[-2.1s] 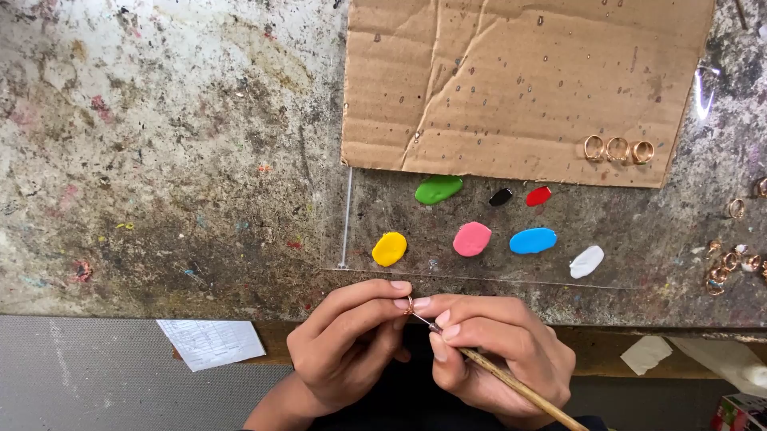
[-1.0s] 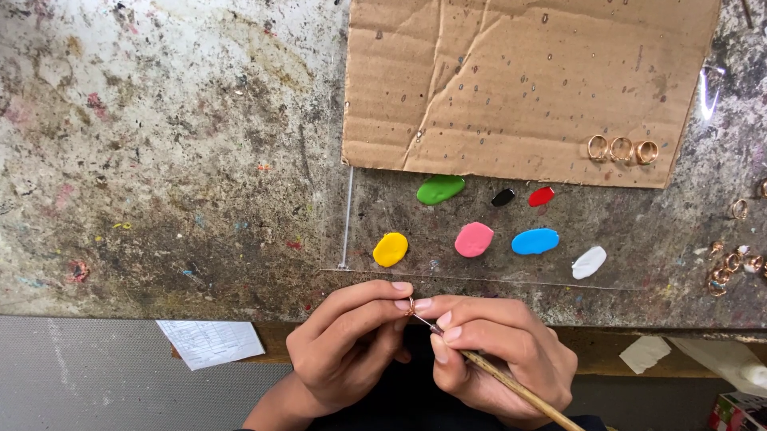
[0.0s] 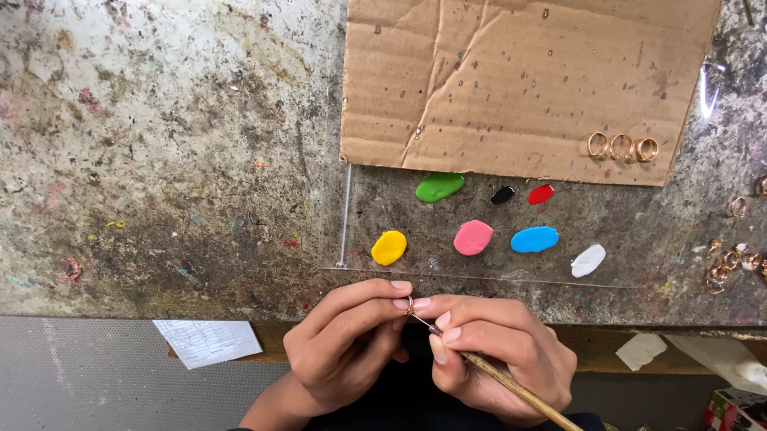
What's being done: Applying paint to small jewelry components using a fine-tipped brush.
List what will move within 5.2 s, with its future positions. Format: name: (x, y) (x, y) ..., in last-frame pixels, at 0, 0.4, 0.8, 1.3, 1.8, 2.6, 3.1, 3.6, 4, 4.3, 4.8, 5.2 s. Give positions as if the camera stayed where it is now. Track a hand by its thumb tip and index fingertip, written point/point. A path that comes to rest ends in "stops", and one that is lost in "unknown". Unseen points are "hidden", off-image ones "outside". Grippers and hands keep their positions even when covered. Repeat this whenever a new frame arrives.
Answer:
wooden-handled fine-tipped brush: (501, 377) (500, 377) (499, 376) (496, 375) (494, 374) (502, 377) (616, 292) (601, 275) (605, 278) (542, 410) (504, 381) (496, 375)
right hand: (437, 337)/(449, 334) (436, 337)/(448, 334) (436, 337)/(450, 333) (435, 337)/(449, 333) (436, 338)/(448, 335) (449, 346)/(462, 341) (539, 240)/(556, 244) (531, 224)/(543, 227) (536, 227)/(547, 232) (457, 369)/(459, 374) (436, 336)/(446, 339) (430, 335)/(443, 335)

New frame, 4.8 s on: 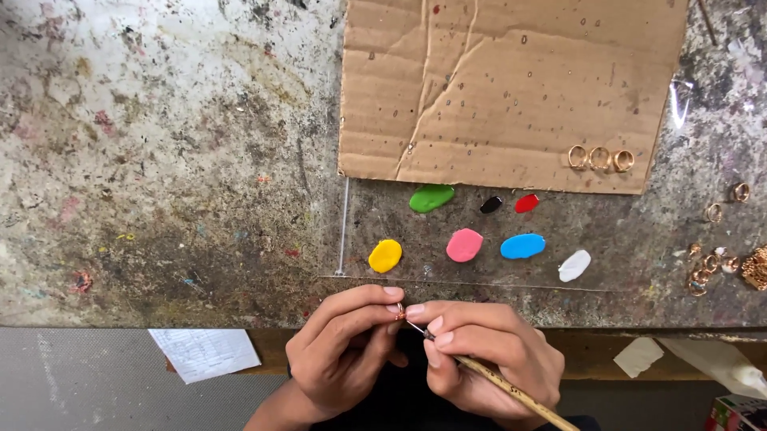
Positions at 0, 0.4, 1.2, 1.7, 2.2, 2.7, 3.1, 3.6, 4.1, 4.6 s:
wooden-handled fine-tipped brush: (495, 378) (487, 372) stops

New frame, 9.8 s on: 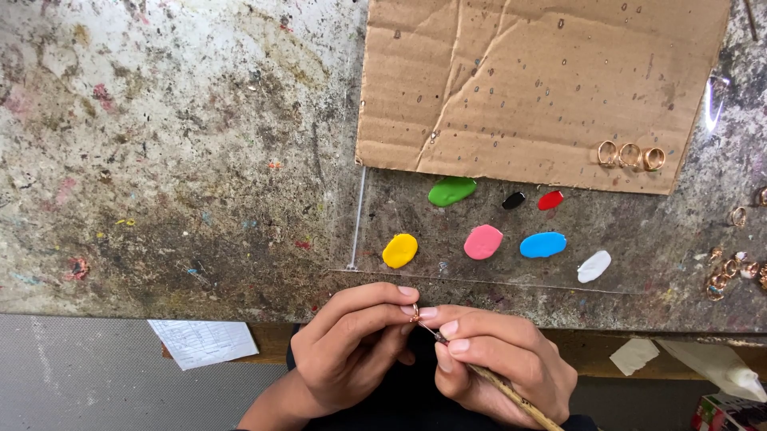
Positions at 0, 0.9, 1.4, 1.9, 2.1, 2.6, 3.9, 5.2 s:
wooden-handled fine-tipped brush: (493, 378) (492, 380) (494, 379) (494, 378) (499, 380) (509, 395) outside (734, 346)
small rose-gold ring: (415, 312) (414, 313) (415, 313) (415, 313) (417, 314) (417, 321) (378, 286) (432, 318)
left hand: (404, 321)/(408, 312) (403, 321)/(408, 311) (404, 321)/(410, 311) (402, 323)/(408, 312) (406, 322)/(412, 311) (398, 326)/(410, 317) (375, 277)/(373, 285) (417, 326)/(428, 322)
right hand: (441, 349)/(458, 344) (438, 351)/(457, 344) (443, 351)/(460, 344) (444, 350)/(459, 344) (447, 356)/(466, 348) (458, 365)/(480, 362) outside (670, 299)/(680, 303)

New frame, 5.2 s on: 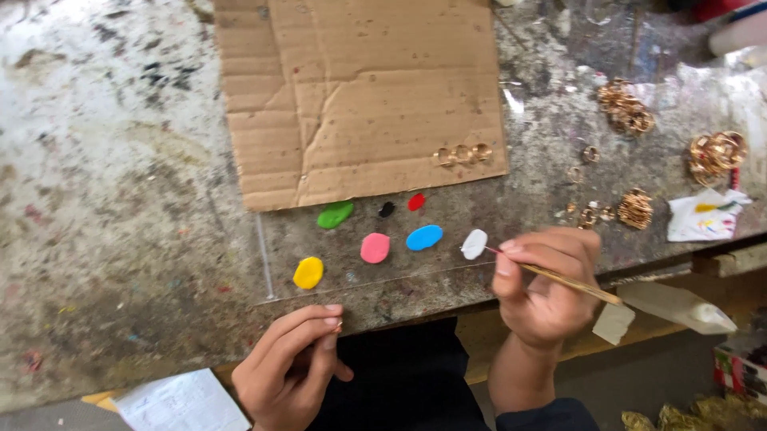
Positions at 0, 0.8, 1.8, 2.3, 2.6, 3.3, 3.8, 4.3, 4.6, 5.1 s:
wooden-handled fine-tipped brush: (554, 275) (404, 358) (397, 355) (395, 355) (396, 356) (404, 358) (542, 295) (541, 283) (558, 303) (400, 361)
left hand: (328, 333)/(335, 327) (318, 332)/(321, 325) (316, 331)/(321, 323) (316, 330)/(321, 322) (316, 330)/(321, 322) (316, 331)/(321, 323) (318, 330)/(323, 327) (330, 330)/(329, 324) (327, 331)/(327, 325) (316, 334)/(316, 328)
right hand: (505, 253)/(516, 255) (353, 339)/(360, 342) (348, 340)/(360, 335) (348, 341)/(360, 336) (348, 342)/(360, 337) (367, 348)/(378, 341) (494, 265)/(516, 266) (494, 252)/(502, 255) (511, 276)/(525, 273) (349, 342)/(359, 342)

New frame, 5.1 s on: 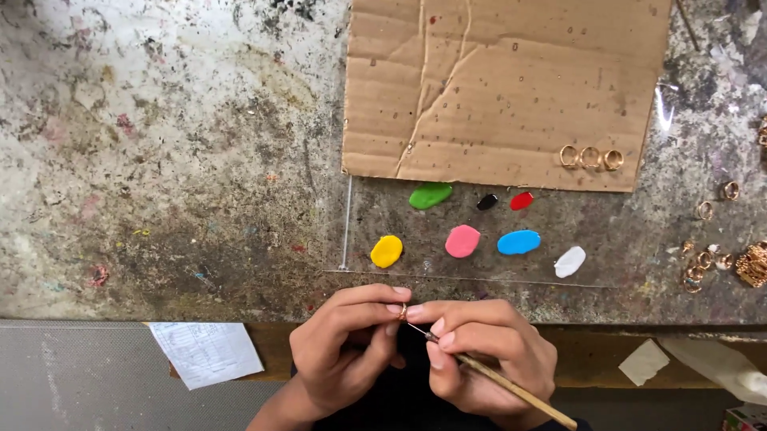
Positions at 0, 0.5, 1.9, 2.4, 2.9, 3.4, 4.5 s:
wooden-handled fine-tipped brush: (494, 376) (479, 367) (472, 364) (469, 363) (466, 362) stops
right hand: (436, 339)/(445, 342) (426, 337)/(438, 336) (424, 337)/(436, 338) stops

